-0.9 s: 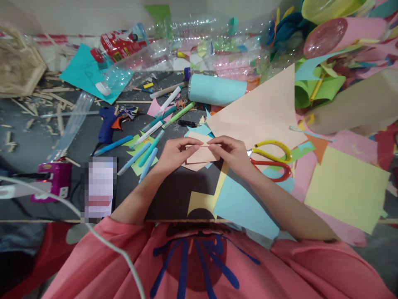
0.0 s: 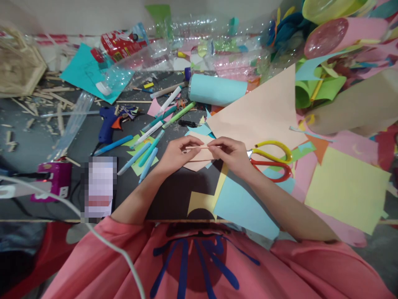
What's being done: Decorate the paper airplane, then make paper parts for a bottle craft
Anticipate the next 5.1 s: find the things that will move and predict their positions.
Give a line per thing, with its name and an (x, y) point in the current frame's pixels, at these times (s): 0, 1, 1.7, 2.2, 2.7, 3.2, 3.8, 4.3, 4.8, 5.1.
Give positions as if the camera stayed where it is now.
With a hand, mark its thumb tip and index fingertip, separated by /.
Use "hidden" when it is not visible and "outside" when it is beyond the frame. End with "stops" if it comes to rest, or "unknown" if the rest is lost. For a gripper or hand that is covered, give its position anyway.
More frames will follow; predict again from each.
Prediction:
small peach paper strip (thin roll): (201, 153) (203, 150) (197, 152) (199, 154) (199, 154) (199, 153) (207, 145) (223, 129) stops
blue hot glue gun: (109, 120) (109, 120) (109, 120) (109, 120) (109, 120) (111, 116) (128, 107) (172, 123) (175, 126) (175, 126)
left hand: (200, 148)/(202, 148) (199, 145)/(199, 147) (201, 148)/(195, 138) (204, 149)/(197, 150) (191, 137)/(190, 138) (118, 128)/(101, 119) (140, 122)/(126, 119) (176, 140)/(164, 121) (171, 140)/(167, 126) (170, 140)/(166, 128)
right hand: (208, 148)/(206, 149) (209, 148)/(209, 146) (203, 157)/(199, 153) (197, 162)/(200, 159) (196, 161)/(203, 160) (195, 159)/(203, 159) (208, 149)/(210, 150) (220, 132)/(225, 136) stops

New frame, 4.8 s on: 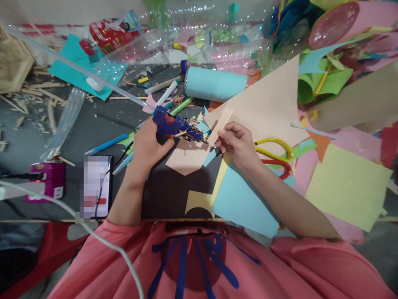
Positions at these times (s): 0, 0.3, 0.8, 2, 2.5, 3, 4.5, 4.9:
small peach paper strip (thin roll): (220, 127) (220, 127) (218, 128) (208, 140) (206, 143) stops
blue hot glue gun: (170, 124) (171, 124) (170, 124) (164, 118) (161, 115) (140, 107) (102, 119) (102, 119)
left hand: (168, 139)/(163, 123) (167, 139)/(162, 126) (166, 138)/(162, 125) (160, 133)/(155, 120) (158, 131)/(152, 114) (151, 124)/(135, 111) (205, 155)/(200, 132) (204, 154)/(199, 132)
right hand: (218, 130)/(222, 135) (217, 131)/(222, 135) (216, 132)/(220, 136) (205, 146)/(212, 147) (204, 149)/(210, 150) (204, 150)/(210, 151) (202, 146)/(208, 147) (199, 149)/(205, 149)

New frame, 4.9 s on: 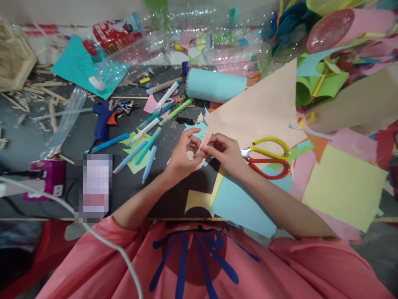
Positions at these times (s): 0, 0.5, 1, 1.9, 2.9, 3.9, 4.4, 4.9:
left hand: (204, 153)/(199, 132) (205, 154)/(202, 135) (203, 151)/(200, 150) (199, 151)/(199, 151) (197, 155)/(205, 147) (194, 143)/(189, 141) (196, 143)/(185, 141) (201, 147)/(185, 145)
right hand: (199, 148)/(205, 148) (203, 145)/(206, 147) (206, 143)/(208, 146) (205, 145)/(207, 145) (206, 145)/(210, 145) (208, 144)/(213, 140) stops

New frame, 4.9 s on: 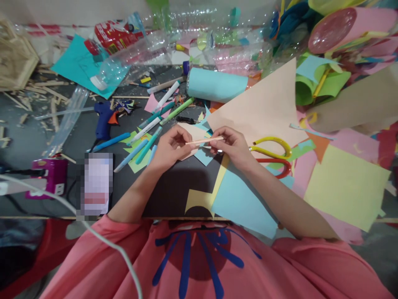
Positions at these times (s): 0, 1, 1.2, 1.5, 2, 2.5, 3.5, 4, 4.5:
small peach paper strip (thin roll): (204, 141) (203, 144) (203, 145) (201, 146) (199, 148) (200, 147) (201, 141) (203, 137) (199, 146)
left hand: (201, 146)/(185, 144) (202, 150)/(197, 147) (202, 151)/(198, 147) (200, 153)/(199, 148) (202, 154)/(201, 150) (201, 152)/(203, 148) (198, 144)/(191, 142) (192, 139)/(179, 139) (204, 153)/(204, 146)
right hand: (209, 142)/(213, 140) (207, 144)/(212, 143) (207, 145)/(212, 144) (204, 148)/(210, 146) (202, 150)/(207, 149) (205, 148)/(208, 146) (208, 143)/(211, 142) (211, 140)/(214, 141) (207, 148)/(209, 146)

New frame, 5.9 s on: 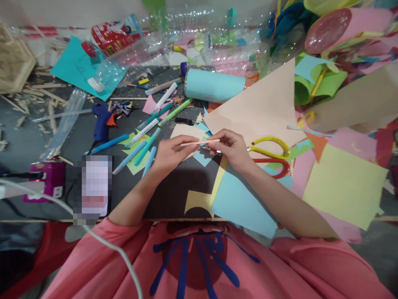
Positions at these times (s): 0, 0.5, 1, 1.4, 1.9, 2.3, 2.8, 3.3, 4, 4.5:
small peach paper strip (thin roll): (200, 143) (198, 141) (197, 141) (201, 147) (200, 145) (204, 144) (204, 140) (205, 137) (226, 117) (215, 125)
left hand: (201, 146)/(197, 143) (197, 143)/(194, 142) (194, 143)/(190, 142) (199, 150)/(205, 143) (196, 149)/(190, 150) (194, 151)/(210, 144) (191, 145)/(193, 138) (189, 140)/(184, 143) (155, 121)/(167, 114) (196, 158)/(199, 139)
right hand: (208, 144)/(209, 142) (209, 142)/(212, 142) (222, 130)/(215, 139) (206, 145)/(207, 144) (209, 143)/(209, 143) (207, 144)/(208, 143) (211, 138)/(211, 139) (215, 135)/(215, 136) (238, 115)/(234, 122) (223, 126)/(220, 126)

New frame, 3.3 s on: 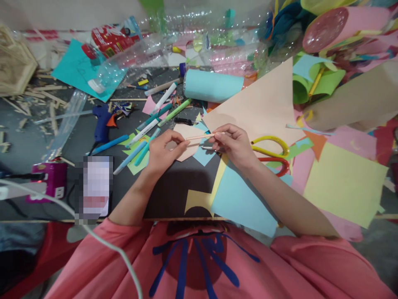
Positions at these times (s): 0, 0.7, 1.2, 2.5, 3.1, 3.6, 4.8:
small peach paper strip (thin roll): (204, 137) (225, 117) (214, 125) hidden hidden (201, 139) (201, 139)
peach paper piece with cut corners: (186, 142) (186, 142) (187, 142) (193, 139) (199, 157) (201, 163) (199, 164)
left hand: (189, 140)/(183, 143) (155, 121)/(167, 114) (196, 158)/(198, 139) unknown
right hand: (214, 134)/(214, 135) (237, 114)/(232, 121) (222, 125)/(219, 126) (212, 150)/(210, 147) (205, 149)/(206, 143) (209, 143)/(206, 144) (201, 152)/(200, 153)

